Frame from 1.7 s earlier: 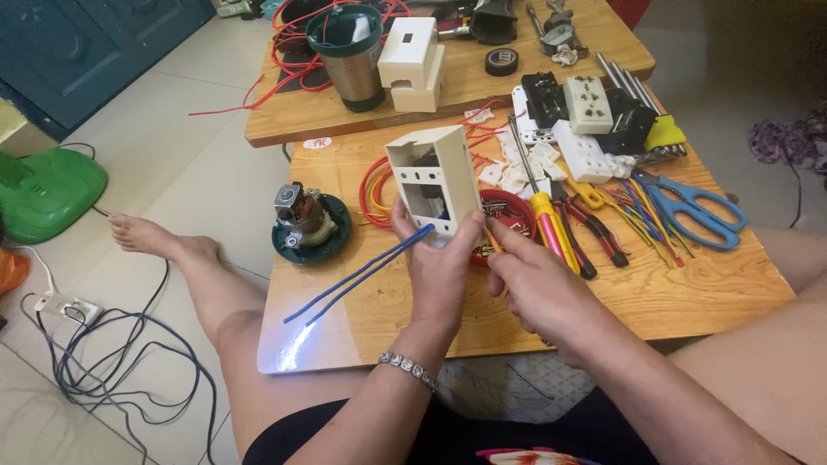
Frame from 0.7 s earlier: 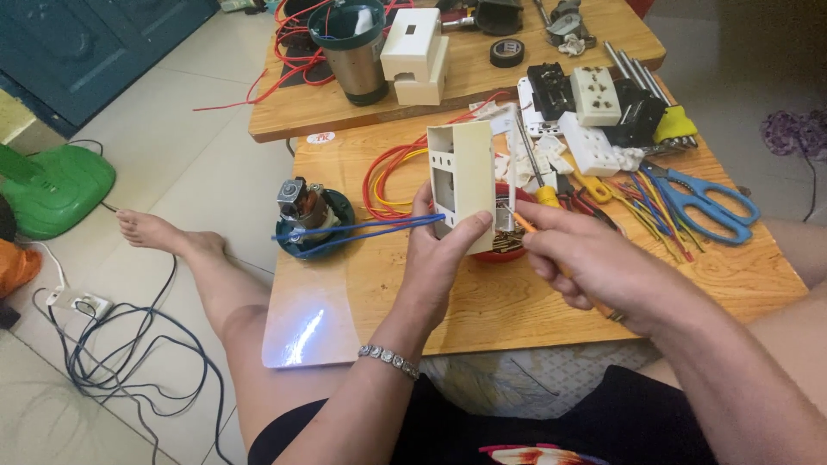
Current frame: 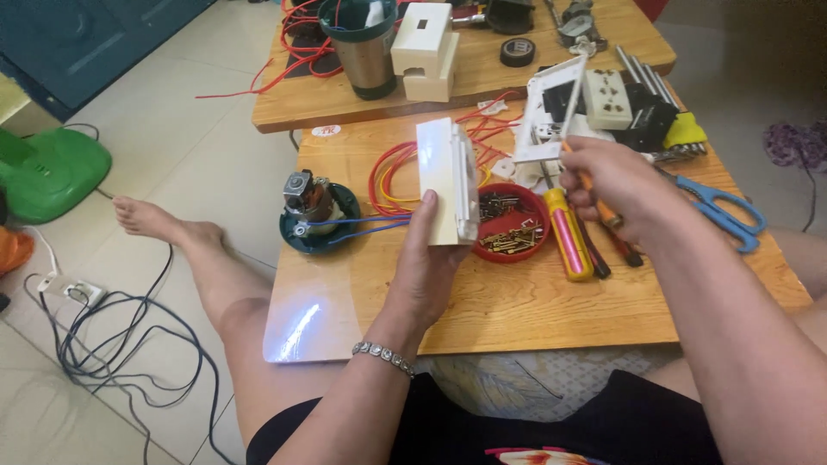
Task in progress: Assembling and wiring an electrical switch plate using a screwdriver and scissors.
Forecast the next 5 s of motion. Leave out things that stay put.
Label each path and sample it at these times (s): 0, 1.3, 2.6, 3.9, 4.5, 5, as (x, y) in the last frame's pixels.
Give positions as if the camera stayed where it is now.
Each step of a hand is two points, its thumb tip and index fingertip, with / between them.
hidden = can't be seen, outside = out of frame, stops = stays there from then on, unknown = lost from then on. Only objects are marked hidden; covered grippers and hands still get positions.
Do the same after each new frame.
cream socket box with blue wires: (446, 181) (515, 197) (444, 187) (426, 181) (419, 189) (422, 188)
white plastic cover frame: (549, 110) (484, 134) stops
small orange screwdriver: (592, 191) (611, 173) (577, 199) (591, 227) stops
large yellow and red screwdriver: (560, 214) (560, 214) (553, 225) (542, 253) (540, 296) (552, 295)
left hand: (425, 187)/(445, 179) (470, 199)/(504, 197) (389, 152)/(397, 175) (429, 198)/(406, 185) (394, 187)/(395, 187) (399, 190)/(393, 188)
right hand: (566, 158)/(554, 143) (598, 187)/(602, 163) (553, 240)/(577, 222) (585, 257)/(582, 254) (573, 314)/(562, 287) (574, 315)/(558, 294)

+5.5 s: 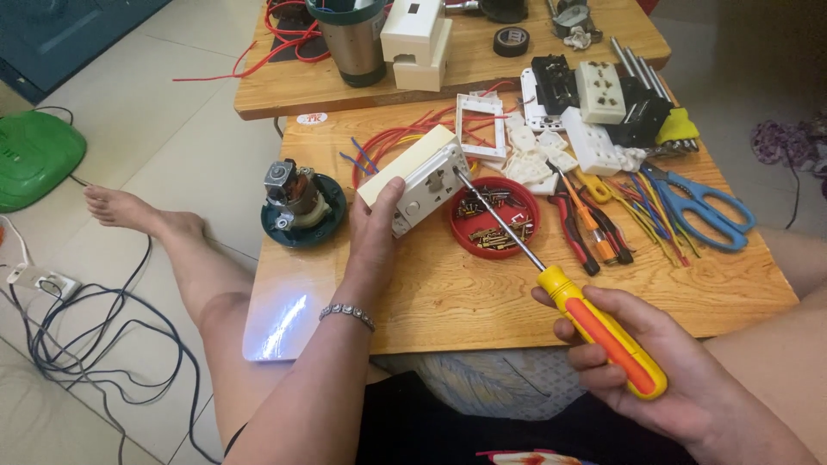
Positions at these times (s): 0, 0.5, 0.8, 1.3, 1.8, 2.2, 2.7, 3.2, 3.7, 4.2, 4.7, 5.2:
cream socket box with blue wires: (415, 178) (418, 184) (417, 185) (419, 183) (420, 186) (420, 187) (426, 189) (433, 194) (437, 190) (437, 191) (438, 191) (445, 188)
large yellow and red screwdriver: (557, 284) (562, 286) (560, 285) (562, 282) (571, 281) (570, 282) (572, 298) (577, 327) (555, 341) (556, 343) (552, 344) (559, 344)
left hand: (394, 183)/(391, 176) (401, 190)/(400, 187) (401, 192)/(401, 189) (403, 190)/(402, 184) (405, 196)/(401, 195) (406, 197)/(403, 192) (412, 201)/(407, 197) (415, 207)/(409, 199) (429, 198)/(414, 190) (429, 197)/(416, 188) (432, 194)/(415, 178) (437, 192)/(418, 177)
right hand: (598, 294)/(547, 295) (602, 292)/(541, 293) (582, 294)/(562, 301) (601, 288)/(548, 286) (591, 274)/(575, 319) (566, 296)/(586, 268) (582, 303)/(582, 300) (570, 305)/(544, 321) (519, 294)/(524, 295) (514, 268)/(509, 283) (510, 260)/(499, 271) (501, 258)/(509, 256)

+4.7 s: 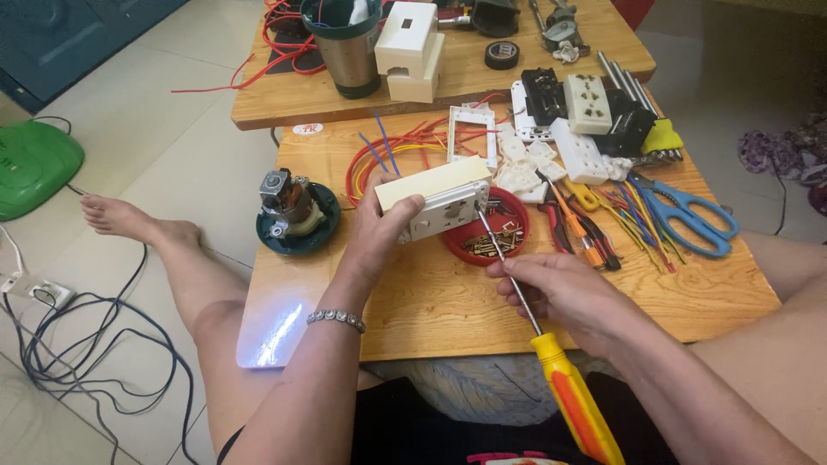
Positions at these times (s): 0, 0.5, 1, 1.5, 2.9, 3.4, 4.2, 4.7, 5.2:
cream socket box with blue wires: (434, 198) (441, 194) (447, 198) (444, 194) (449, 190) stops
large yellow and red screwdriver: (547, 347) (553, 348) (554, 347) (556, 346) (556, 349) (556, 353) (559, 353) stops
right hand: (504, 265)/(494, 276) (496, 263)/(504, 261) (509, 247)/(503, 259) (509, 253)/(496, 257) (504, 245)/(508, 257) (507, 246)/(494, 255) (497, 236)/(499, 240) (494, 232)/(498, 232) (498, 218)/(491, 229)

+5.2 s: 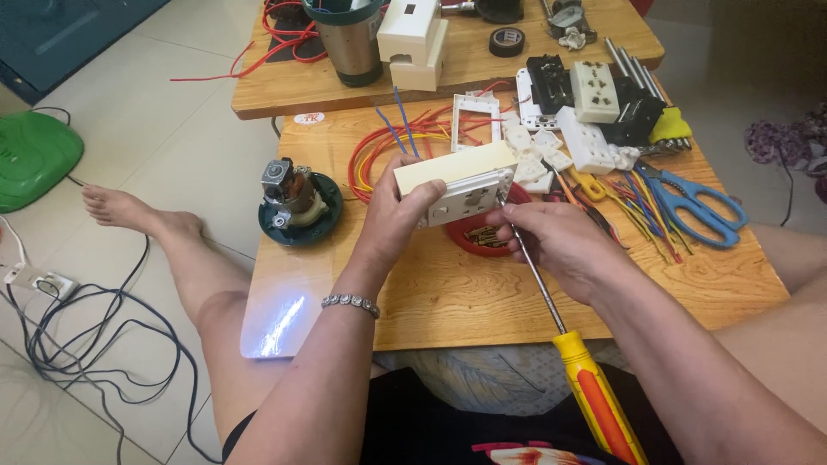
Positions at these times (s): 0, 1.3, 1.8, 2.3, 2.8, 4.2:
right hand: (503, 209)/(495, 220) (495, 201)/(497, 209) (502, 199)/(494, 207) (503, 202)/(498, 211) (496, 201)/(504, 206) (497, 188)/(488, 205)

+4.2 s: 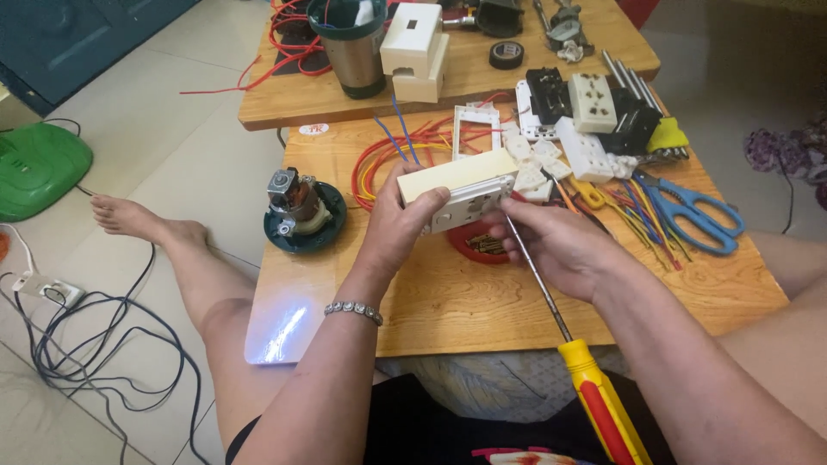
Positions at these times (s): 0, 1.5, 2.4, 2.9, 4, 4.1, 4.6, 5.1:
right hand: (499, 200)/(489, 217) (510, 201)/(509, 212) (514, 204)/(504, 215) stops

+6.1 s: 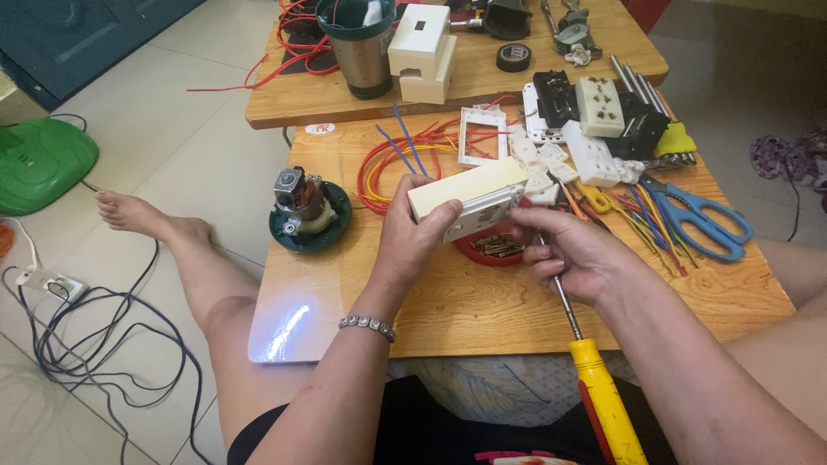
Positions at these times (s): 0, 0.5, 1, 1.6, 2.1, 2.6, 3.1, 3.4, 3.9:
cream socket box with blue wires: (468, 198) (467, 196) (467, 197) (469, 196) (469, 195) (468, 198) (467, 197) (464, 195) (446, 185)
left hand: (464, 207)/(441, 189) (463, 206)/(439, 187) (464, 206)/(440, 188) (465, 206)/(441, 189) (464, 205)/(440, 189) (464, 207)/(441, 191) (463, 206)/(440, 190) (461, 204)/(437, 189) (447, 193)/(421, 181)
right hand: (516, 209)/(515, 219) (518, 207)/(513, 216) (515, 209)/(515, 218) (512, 209)/(516, 218) (517, 198)/(512, 215) (508, 209)/(513, 219) (511, 211)/(512, 221) (515, 209)/(511, 221) (539, 233)/(542, 235)

